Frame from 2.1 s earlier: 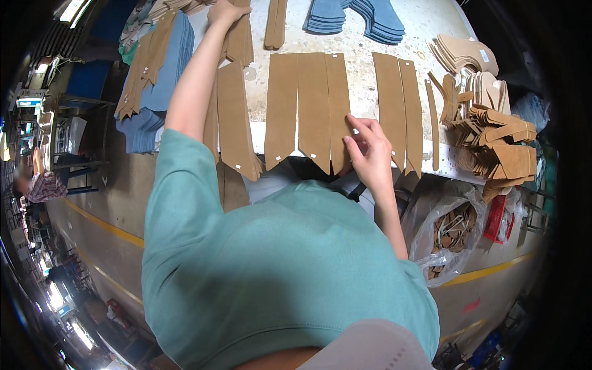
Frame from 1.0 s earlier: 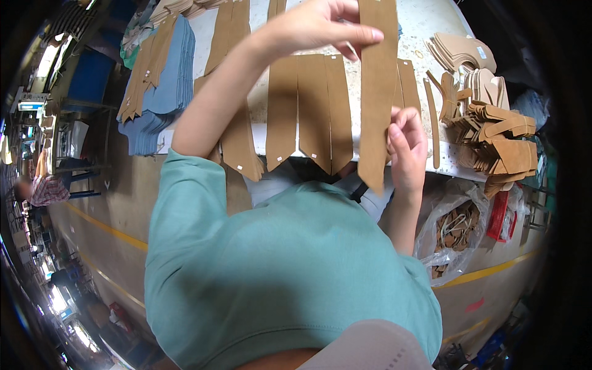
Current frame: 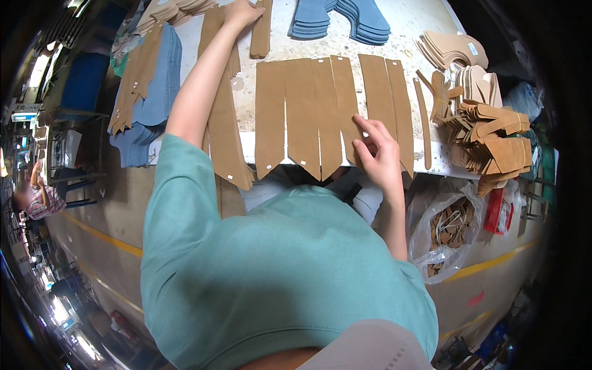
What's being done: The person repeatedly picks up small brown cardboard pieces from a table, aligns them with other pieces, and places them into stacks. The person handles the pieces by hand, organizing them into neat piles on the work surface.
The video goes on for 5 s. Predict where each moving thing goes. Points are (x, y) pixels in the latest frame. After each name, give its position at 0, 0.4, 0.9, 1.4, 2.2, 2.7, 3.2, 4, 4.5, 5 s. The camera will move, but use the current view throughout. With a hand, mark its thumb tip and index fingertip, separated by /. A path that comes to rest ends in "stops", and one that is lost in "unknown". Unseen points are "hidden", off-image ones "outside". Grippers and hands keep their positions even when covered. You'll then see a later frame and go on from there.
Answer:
thin brown strip: hidden hidden hidden hidden (329, 99) (330, 100) (332, 113) stops
thin brown strip: hidden hidden hidden hidden hidden hidden hidden (274, 28) (285, 14) (319, 106)
left hand: (260, 13)/(251, 12) (260, 12)/(249, 7) (261, 10)/(250, 5) (299, 4)/(295, 1) (264, 8)/(257, 6) (271, 8)/(264, 3) outside (273, 4)/(265, 1) outside (336, 67)/(330, 65)
right hand: (357, 143)/(355, 117) (355, 141)/(357, 117) (331, 156)/(331, 140) (355, 109)/(348, 95) (333, 124)/(333, 105) (329, 126)/(332, 105) (354, 138)/(359, 118) (362, 129)/(364, 117) (363, 109)/(361, 94) (331, 93)/(332, 94)

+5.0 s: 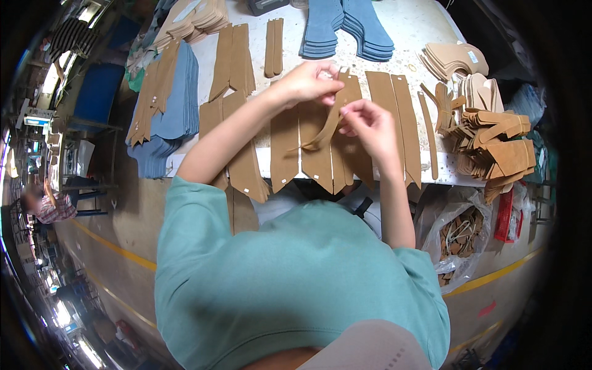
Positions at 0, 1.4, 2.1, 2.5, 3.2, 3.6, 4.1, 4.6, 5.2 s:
thin brown strip: (347, 155) (347, 155) (347, 155) (347, 155) (347, 155) (347, 155) (342, 137) (353, 138) (431, 127)
thin brown strip: (330, 122) (281, 37) (288, 43) stops
thin brown strip: hidden hidden (351, 127) (347, 142) (347, 123) (343, 125) (344, 129) (353, 135) (432, 127)
left hand: (345, 85)/(339, 83) (277, 16)/(274, 15) (351, 104)/(351, 115) (319, 99)/(318, 100) (327, 89)/(329, 84) (333, 89)/(334, 82) (329, 92)/(329, 83) (360, 105)/(358, 101) (419, 89)/(413, 86)
right hand: (341, 110)/(342, 111) (376, 128)/(383, 100) (363, 130)/(354, 114) (356, 151)/(353, 141) (367, 157)/(370, 152) (345, 174)/(352, 173) (373, 162)/(374, 163) (361, 121)/(375, 96) (439, 163)/(439, 152)

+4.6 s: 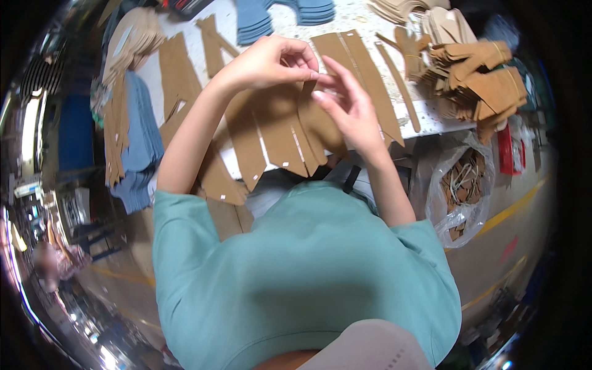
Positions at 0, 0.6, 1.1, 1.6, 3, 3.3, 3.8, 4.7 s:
medium brown pointed piece: (301, 129) (301, 129) (301, 129) (301, 129) (312, 166) (337, 153) hidden hidden
medium brown pointed piece: (326, 125) (326, 125) (326, 125) (326, 125) (298, 112) (327, 85) (376, 86) (371, 82)
thin brown strip: (306, 116) (401, 76) (402, 92) (398, 84) hidden hidden hidden hidden
thin brown strip: (308, 111) (398, 76) (401, 91) (397, 83) stops
left hand: (310, 76)/(308, 72) (377, 40)/(370, 38) (373, 62)/(386, 59) (320, 31)/(318, 25) (275, 67)/(275, 54) (301, 33)/(303, 22) (347, 35)/(347, 23) (254, 70)/(250, 62)
right hand: (315, 93)/(324, 61) (419, 112)/(416, 101) (408, 119)/(418, 103) (378, 130)/(385, 119) (325, 155)/(330, 113) (352, 140)/(366, 100) (398, 127)/(400, 112) (368, 108)/(374, 83)

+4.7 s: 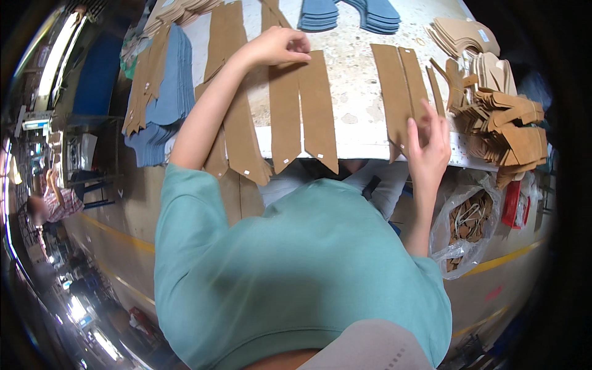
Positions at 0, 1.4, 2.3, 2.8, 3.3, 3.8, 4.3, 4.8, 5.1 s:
wide brown pointed piece: (285, 113) (276, 168) hidden hidden hidden hidden hidden hidden hidden
wide brown pointed piece: (317, 109) (287, 111) (392, 98) (396, 101) stops
wide brown pointed piece: (215, 143) (215, 143) (215, 143) (215, 143) (215, 143) (215, 143) (215, 122) (213, 119) (213, 117)
wide brown pointed piece: (242, 134) (242, 134) (242, 134) (242, 134) (242, 134) (242, 134) (236, 126) (233, 126) (229, 127)
left hand: (307, 57)/(305, 49) (283, 62)/(288, 51) (383, 44)/(390, 34) (369, 45)/(371, 32) (183, 126)/(184, 125) (209, 141)/(198, 137) (216, 139)/(203, 126) (226, 141)/(212, 125) (232, 141)/(215, 124)
right hand: (408, 125)/(420, 104) (302, 173)/(292, 159) (409, 152)/(403, 146) (402, 165)/(400, 164) (288, 158)/(284, 146) (259, 144)/(255, 118) (260, 145)/(259, 122) (259, 143)/(256, 122) (260, 149)/(250, 126)

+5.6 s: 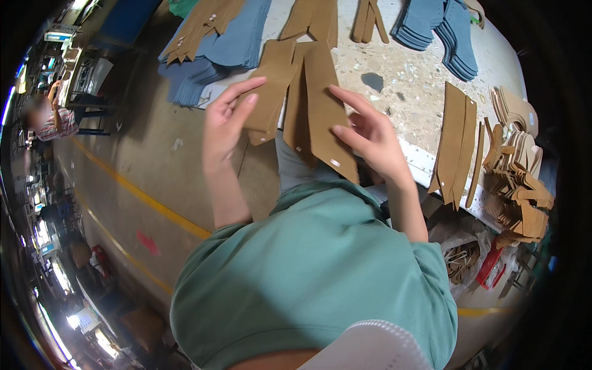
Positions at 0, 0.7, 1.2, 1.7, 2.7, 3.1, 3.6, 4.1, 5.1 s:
wide brown pointed piece: (269, 88) (371, 98) (361, 100) (367, 104) stops
wide brown pointed piece: (327, 111) (408, 115) (395, 113) (395, 115) (420, 126) stops
medium brown pointed piece: hidden (309, 13) (309, 13) (309, 13) (307, 5) (404, 124) (449, 128) (412, 115) (425, 112)
medium brown pointed piece: hidden hidden hidden hidden hidden hidden hidden (311, 18) (403, 120)
left hand: (258, 99)/(261, 79) (352, 122)/(356, 95) (341, 129)/(346, 106) (305, 20)/(299, 13) outside (378, 91)/(384, 91) (321, 13)/(308, 6) (315, 12)/outside (403, 131)/(413, 116)
right hand: (337, 130)/(333, 91) (404, 140)/(413, 115) (384, 143)/(393, 117) (388, 135)/(396, 115) (400, 131)/(402, 114) (404, 120)/(407, 93) (462, 144)/(463, 115) (414, 145)/(421, 125) (432, 139)/(433, 122)

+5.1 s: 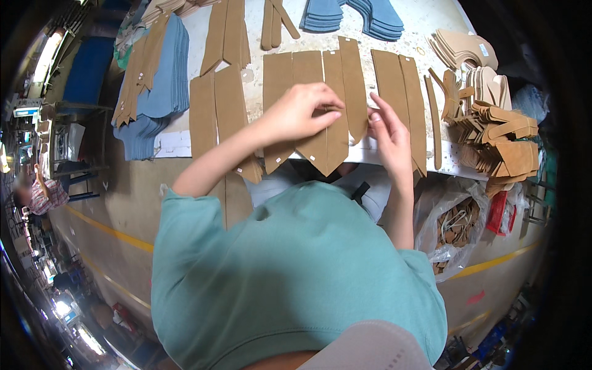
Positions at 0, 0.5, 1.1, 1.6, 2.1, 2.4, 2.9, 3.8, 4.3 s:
thin brown strip: (285, 17) (285, 17) (282, 14) (355, 27) (322, 86) (317, 82) (344, 73) (337, 106) (337, 106)
medium brown pointed piece: (354, 90) (367, 90) (358, 103) (364, 81) (364, 81) (364, 81) (364, 81) (364, 81) (358, 102)
left hand: (337, 118)/(344, 99) (266, 11)/(267, 12) outside (345, 15)/(343, 10) (295, 5)/(292, 1) outside outside (320, 73)/(321, 72) (327, 65)/(318, 52)
right hand: (374, 114)/(371, 96) (377, 118)/(376, 97) (362, 135)/(362, 117) (371, 99)/(381, 69) (344, 102)/(346, 83) (307, 110)/(308, 87) (356, 101)/(349, 90) (360, 101)/(361, 91) (335, 147)/(352, 137)

